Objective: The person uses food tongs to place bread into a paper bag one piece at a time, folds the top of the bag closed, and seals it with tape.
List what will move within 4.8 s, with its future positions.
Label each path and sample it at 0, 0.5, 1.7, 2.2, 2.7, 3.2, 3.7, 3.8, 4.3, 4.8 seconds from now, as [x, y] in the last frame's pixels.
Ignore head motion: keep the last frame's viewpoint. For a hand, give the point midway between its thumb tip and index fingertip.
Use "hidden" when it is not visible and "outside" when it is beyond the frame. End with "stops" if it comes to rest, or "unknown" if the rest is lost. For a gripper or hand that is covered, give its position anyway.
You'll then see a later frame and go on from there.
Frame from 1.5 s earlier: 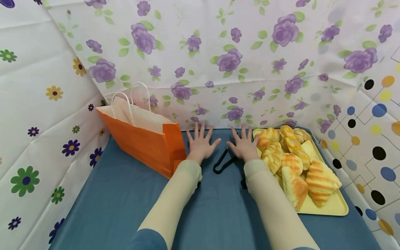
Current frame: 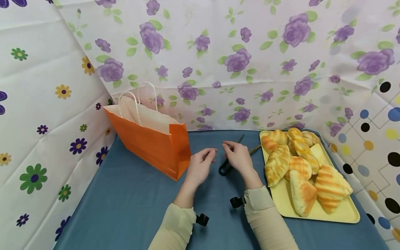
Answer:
orange paper bag: [150, 140] [150, 140] [150, 140] [151, 140] [153, 142] [158, 143] [168, 144] [169, 145] [174, 147] [174, 149]
left hand: [214, 149] [200, 148] [141, 127] [143, 127] [145, 130] [157, 134] [176, 139] [178, 140] [171, 140] [133, 118]
right hand: [220, 142] [211, 141] [205, 148] [205, 147] [203, 146] [201, 140] [198, 130] [200, 132] [205, 134] [202, 137]

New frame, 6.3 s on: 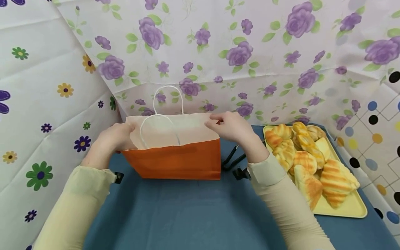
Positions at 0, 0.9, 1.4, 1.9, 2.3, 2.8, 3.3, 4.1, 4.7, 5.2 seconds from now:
black-handled metal tongs: [235, 157] [240, 150] [237, 150] [235, 147] [235, 147] [235, 147] [236, 145] [243, 143] [286, 158] [323, 180]
right hand: [205, 120] [230, 152] [229, 151] [234, 147] [235, 149] [234, 148] [239, 150] [243, 148] [283, 166] [323, 188]

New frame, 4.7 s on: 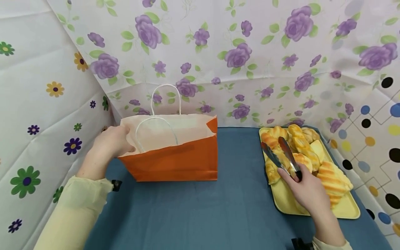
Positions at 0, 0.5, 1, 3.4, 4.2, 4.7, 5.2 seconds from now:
black-handled metal tongs: [283, 160] [318, 181] [329, 201] [320, 208] [321, 192] [305, 170] [281, 146]
thick triangular pastry: [303, 190] [303, 190] [303, 190] [305, 186] [306, 168] [290, 145] [264, 123]
right hand: [281, 169] [319, 189] [332, 213] [324, 218] [320, 197] [302, 175] [279, 152]

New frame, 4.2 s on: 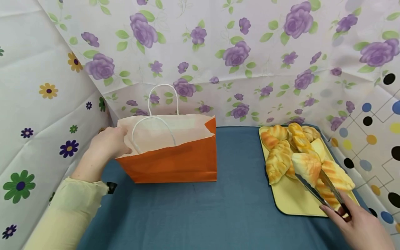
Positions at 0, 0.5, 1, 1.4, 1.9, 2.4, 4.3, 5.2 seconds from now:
orange paper bag: [168, 149] [168, 149] [168, 149] [168, 149] [168, 150] [168, 150] [168, 163] [169, 165]
black-handled metal tongs: [323, 192] [305, 170] [281, 146] [247, 123] [203, 114] [188, 127] hidden hidden
thick triangular pastry: [307, 168] [290, 144] [263, 122] [225, 99] [175, 104] [163, 125] hidden hidden
right hand: [321, 197] [303, 175] [279, 152] [247, 128] [209, 122] [193, 127] unknown

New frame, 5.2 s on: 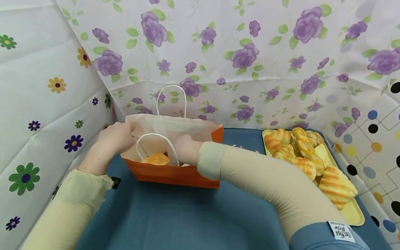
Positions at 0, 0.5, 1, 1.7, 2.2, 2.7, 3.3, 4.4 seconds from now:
orange paper bag: [173, 165] [174, 164] [173, 160] [173, 159] [173, 157] stops
black-handled metal tongs: hidden hidden [165, 150] [166, 146] [177, 131] [216, 115] [276, 122] [347, 151]

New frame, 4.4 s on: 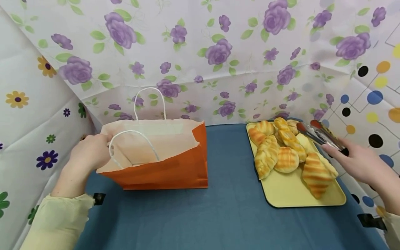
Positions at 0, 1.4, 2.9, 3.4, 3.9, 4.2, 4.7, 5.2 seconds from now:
black-handled metal tongs: [323, 138] hidden [325, 188] [328, 187] [337, 182] [336, 177] [327, 169] [311, 163]
striped triangular pastry: [319, 172] [319, 172] [315, 171] [316, 170] [322, 164] [321, 157] [313, 148] [294, 140]

